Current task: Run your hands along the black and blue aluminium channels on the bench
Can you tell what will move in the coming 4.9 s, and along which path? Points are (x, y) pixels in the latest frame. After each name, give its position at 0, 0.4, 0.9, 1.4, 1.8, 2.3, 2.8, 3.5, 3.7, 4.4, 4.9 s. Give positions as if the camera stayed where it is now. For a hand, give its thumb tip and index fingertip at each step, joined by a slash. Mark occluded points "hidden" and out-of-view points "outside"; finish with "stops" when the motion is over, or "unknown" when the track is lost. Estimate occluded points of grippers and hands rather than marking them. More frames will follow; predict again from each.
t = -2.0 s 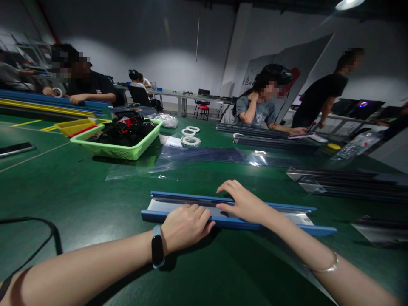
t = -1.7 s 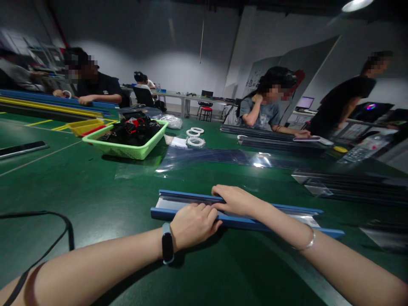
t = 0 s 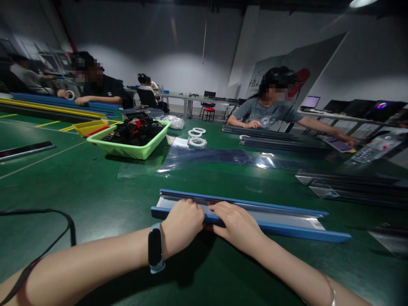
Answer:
left hand: (202, 220)/(198, 218) (205, 223)/(200, 216) (209, 222)/(201, 219) (215, 221)/(210, 217) (216, 221)/(210, 218) (218, 220)/(208, 217) (217, 222)/(209, 218) (217, 221)/(211, 219) (217, 221)/(211, 219) (219, 224)/(213, 218) (220, 225)/(214, 218)
right hand: (214, 226)/(208, 211) (215, 229)/(210, 211) (216, 217)/(212, 212) (217, 210)/(213, 212) (217, 212)/(215, 213) (220, 212)/(221, 217) (219, 212)/(218, 215) (219, 212)/(219, 216) (220, 213)/(220, 218) (221, 212)/(218, 215) (222, 212)/(221, 219)

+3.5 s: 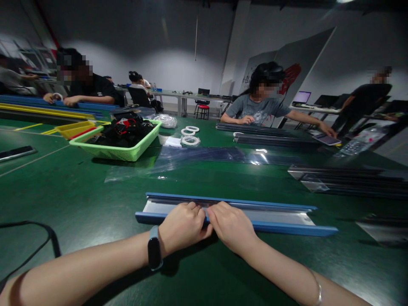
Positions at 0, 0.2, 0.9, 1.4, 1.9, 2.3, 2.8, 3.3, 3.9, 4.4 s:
blue aluminium channel with silver inside: (229, 215) (230, 215) (230, 215) (229, 215) (229, 215) (229, 215) (229, 215) (230, 215) (221, 215) (220, 215)

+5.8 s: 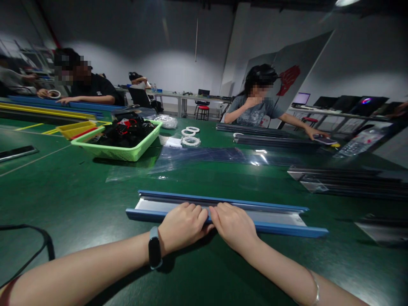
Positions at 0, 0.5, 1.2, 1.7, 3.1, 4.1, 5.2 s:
blue aluminium channel with silver inside: (220, 214) (220, 213) (220, 214) (220, 213) (212, 213) stops

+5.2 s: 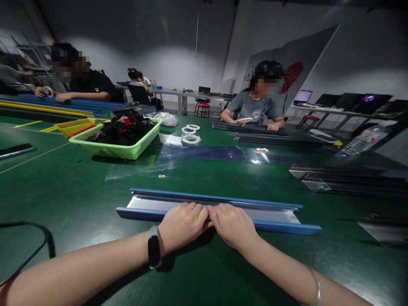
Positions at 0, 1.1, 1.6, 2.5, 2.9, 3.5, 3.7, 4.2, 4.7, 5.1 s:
blue aluminium channel with silver inside: (212, 212) (207, 212) (207, 212) (203, 211) stops

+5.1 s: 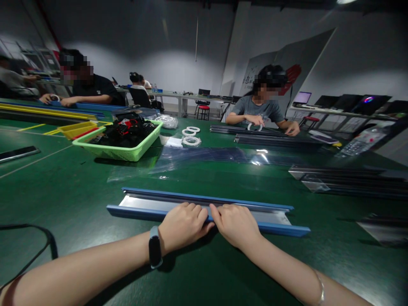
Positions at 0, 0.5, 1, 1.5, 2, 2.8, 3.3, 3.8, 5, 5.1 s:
right hand: (213, 209)/(220, 216) (214, 210)/(220, 216) (214, 211)/(217, 217) (214, 211)/(214, 215) (215, 210)/(214, 214) (215, 210)/(212, 213) (215, 211)/(215, 216) stops

